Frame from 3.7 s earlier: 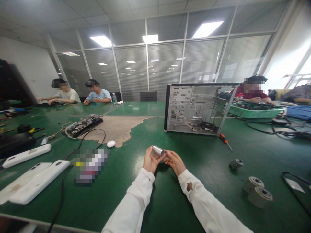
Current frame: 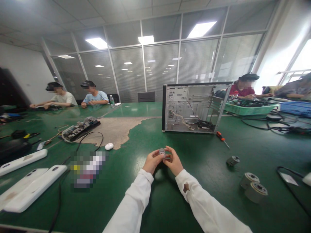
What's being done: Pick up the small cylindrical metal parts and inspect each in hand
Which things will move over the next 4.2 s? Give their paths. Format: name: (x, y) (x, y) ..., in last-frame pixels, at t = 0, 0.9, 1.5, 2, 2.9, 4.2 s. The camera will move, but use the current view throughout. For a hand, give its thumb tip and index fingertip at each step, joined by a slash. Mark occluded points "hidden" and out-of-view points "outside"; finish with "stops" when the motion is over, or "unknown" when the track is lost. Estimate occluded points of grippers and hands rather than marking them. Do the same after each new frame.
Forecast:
gray metal cylinder: (163, 153) (163, 153) (163, 153) (161, 154) (161, 157) (156, 155)
left hand: (163, 155)/(162, 150) (166, 159)/(161, 147) (165, 158)/(164, 147) (162, 153)/(159, 152) (160, 162)/(164, 154) (157, 160)/(157, 148)
right hand: (164, 161)/(166, 148) (168, 155)/(168, 150) (167, 157)/(165, 151) (164, 160)/(163, 151) (166, 157)/(164, 153) (170, 158)/(169, 159)

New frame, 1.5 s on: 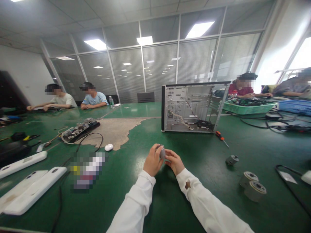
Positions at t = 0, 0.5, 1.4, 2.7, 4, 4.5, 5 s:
gray metal cylinder: (162, 153) (161, 155) (161, 157) (155, 155) (157, 160) (181, 179) (271, 210)
left hand: (164, 158)/(163, 147) (161, 153)/(159, 153) (160, 162)/(164, 154) (156, 161)/(156, 149) (155, 160)/(158, 155) (155, 159)/(158, 153) (156, 157)/(158, 153)
right hand: (166, 157)/(164, 151) (164, 160)/(162, 151) (165, 157)/(163, 153) (169, 158)/(168, 159) (161, 166)/(157, 155) (180, 181)/(174, 174) (259, 210)/(270, 192)

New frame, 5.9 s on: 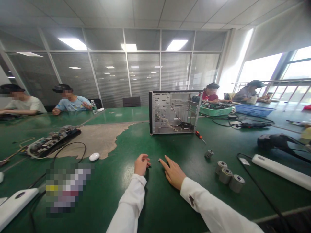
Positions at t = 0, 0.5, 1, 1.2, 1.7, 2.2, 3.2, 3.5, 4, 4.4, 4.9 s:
gray metal cylinder: (225, 175) (225, 175) (225, 175) (225, 175) (225, 175) (225, 175) (223, 175) (215, 174) (171, 171) (148, 158) (150, 157)
tiny dark metal insert: (159, 161) (192, 167) (239, 176) (238, 175) (238, 176) hidden hidden hidden hidden hidden hidden
right hand: (168, 172)/(161, 161) (179, 175)/(174, 176) (241, 179)/(239, 175) (238, 179)/(238, 175) (239, 181)/(239, 179) (230, 182)/(230, 173) (223, 179)/(221, 168) (214, 179)/(212, 170) (170, 173)/(166, 162) (154, 165)/(153, 151) (156, 164)/(153, 154)

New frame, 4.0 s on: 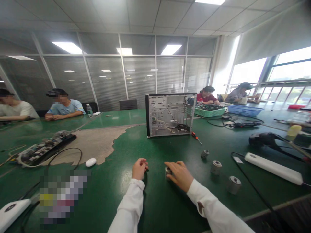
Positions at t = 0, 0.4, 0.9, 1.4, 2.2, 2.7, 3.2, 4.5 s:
gray metal cylinder: (169, 173) (146, 161) (148, 161) (149, 160) (152, 164) (152, 161) (148, 159) (142, 157)
left hand: (144, 165)/(146, 161) (146, 165)/(146, 155) (147, 165)/(148, 156) (150, 161)/(143, 155) (149, 160)/(148, 161) (149, 160)/(150, 161) (143, 157)/(151, 162) (138, 157)/(148, 158)
right hand: (169, 175)/(164, 164) (152, 168)/(151, 153) (154, 167)/(151, 156) (154, 169)/(150, 158) (151, 169)/(151, 160) (151, 165)/(151, 160) (152, 165)/(151, 158) (152, 161)/(151, 160)

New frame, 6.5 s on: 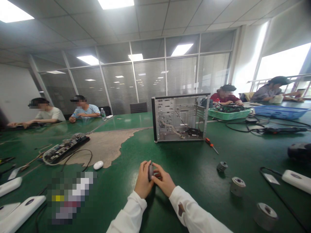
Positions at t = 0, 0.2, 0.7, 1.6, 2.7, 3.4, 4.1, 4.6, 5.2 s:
gray metal cylinder: (151, 171) (152, 171) (154, 169) (157, 167) (154, 177) (154, 176) (148, 172) (148, 172) (152, 178)
left hand: (153, 178)/(152, 163) (154, 178)/(153, 162) (156, 177)/(153, 161) (154, 170)/(152, 166) (158, 182)/(158, 175) (157, 181)/(157, 175) (147, 178)/(149, 167) (146, 178)/(149, 167) (150, 179)/(152, 169)
right hand: (153, 178)/(152, 164) (154, 178)/(153, 163) (155, 174)/(157, 163) (158, 176)/(157, 162) (162, 176)/(157, 165) (157, 174)/(155, 174) (164, 173)/(162, 173) (176, 171)/(171, 168) (156, 184)/(151, 177)

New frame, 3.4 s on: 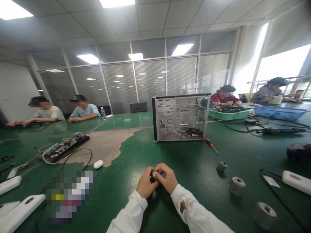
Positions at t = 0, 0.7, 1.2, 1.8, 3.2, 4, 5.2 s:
gray metal cylinder: (154, 175) (148, 171) (148, 172) (152, 178) (226, 189) (226, 189) hidden
left hand: (158, 180)/(158, 174) (147, 177)/(149, 166) (146, 177)/(149, 166) (150, 179)/(152, 168) (149, 177)/(150, 166) stops
right hand: (157, 173)/(155, 173) (164, 173)/(162, 173) (177, 170)/(172, 167) (156, 184)/(151, 176) (163, 177)/(157, 170) (223, 174)/(221, 176) (222, 186)/(218, 174)

